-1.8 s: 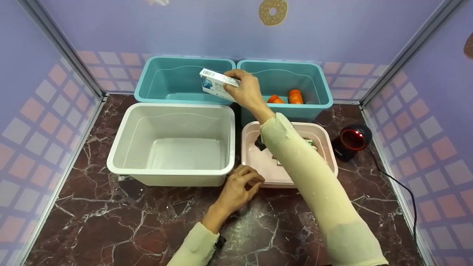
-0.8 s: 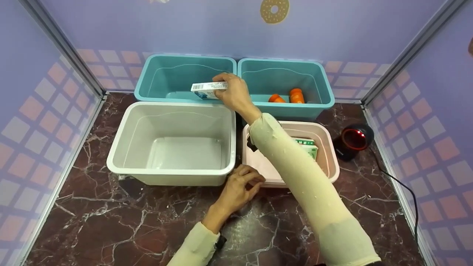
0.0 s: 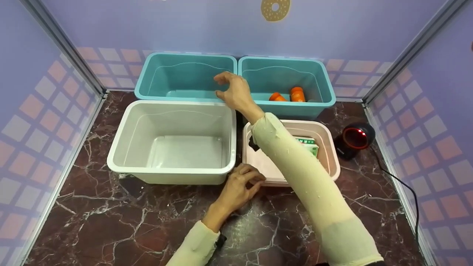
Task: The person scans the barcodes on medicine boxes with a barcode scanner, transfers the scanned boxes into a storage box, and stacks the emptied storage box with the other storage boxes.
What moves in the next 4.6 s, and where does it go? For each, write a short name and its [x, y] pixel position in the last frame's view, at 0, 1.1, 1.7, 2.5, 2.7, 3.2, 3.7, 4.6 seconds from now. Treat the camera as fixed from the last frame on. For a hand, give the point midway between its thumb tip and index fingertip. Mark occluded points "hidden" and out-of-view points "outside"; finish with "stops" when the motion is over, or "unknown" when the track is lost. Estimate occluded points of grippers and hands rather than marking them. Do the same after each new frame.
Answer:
white and green medicine box: [312, 151] [312, 151] [312, 151] [312, 151] [312, 151] [312, 151] [312, 151] [297, 156]
right hand: [212, 84] [234, 97] [254, 107] [277, 118] [283, 120] [292, 127] [295, 139] [295, 145]

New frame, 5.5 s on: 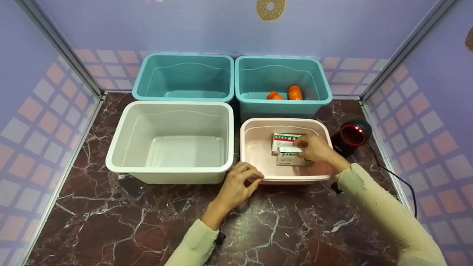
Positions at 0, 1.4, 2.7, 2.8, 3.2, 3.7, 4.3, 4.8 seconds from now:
white and green medicine box: [293, 156] [298, 144] [324, 134] [327, 134] [335, 134] [346, 135] [346, 141] [346, 148]
right hand: [294, 148] [300, 139] [326, 128] [328, 128] [336, 127] [348, 129] [349, 134] [349, 142]

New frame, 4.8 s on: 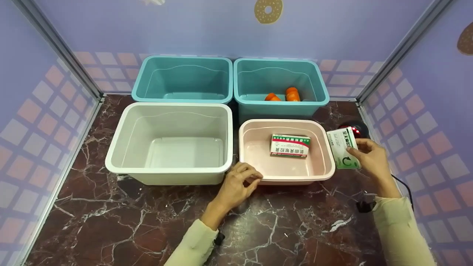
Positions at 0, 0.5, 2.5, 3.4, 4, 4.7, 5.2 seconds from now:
white and green medicine box: [344, 149] [344, 156] [347, 157] [349, 156] [351, 150] [356, 138] [348, 131]
right hand: [347, 142] [348, 149] [351, 152] [352, 152] [355, 147] [362, 134] [353, 126]

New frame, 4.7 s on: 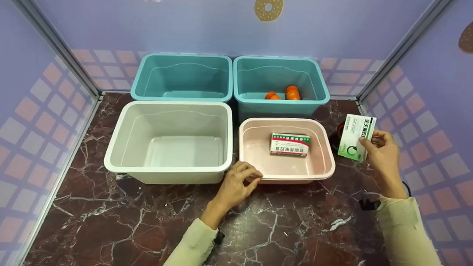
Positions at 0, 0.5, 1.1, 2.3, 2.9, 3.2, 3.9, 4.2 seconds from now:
white and green medicine box: [356, 137] [348, 130] [327, 125] [301, 110] [287, 101] [277, 96] [256, 85] [247, 81]
right hand: [362, 133] [353, 125] [333, 121] [306, 106] [291, 97] [281, 92] [260, 81] [252, 78]

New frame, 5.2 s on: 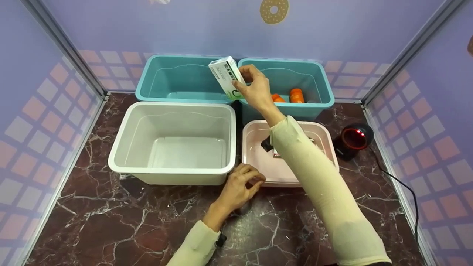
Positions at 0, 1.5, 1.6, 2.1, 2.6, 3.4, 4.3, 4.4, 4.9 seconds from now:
white and green medicine box: [228, 78] [207, 92] [207, 93] [211, 97] stops
right hand: [232, 75] [211, 88] [210, 88] [213, 88] [222, 90] [235, 96] [255, 111] [256, 113] [267, 122]

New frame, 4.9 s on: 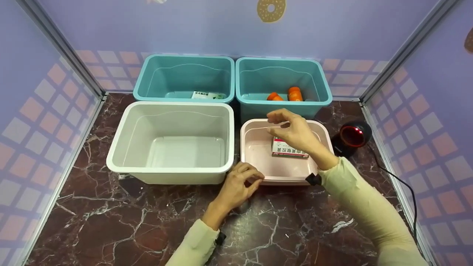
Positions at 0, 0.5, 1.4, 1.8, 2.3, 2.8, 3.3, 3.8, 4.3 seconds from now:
right hand: [265, 121] [275, 128] [290, 136] [293, 138] [293, 135] [293, 135] [293, 137] [292, 140] [291, 145]

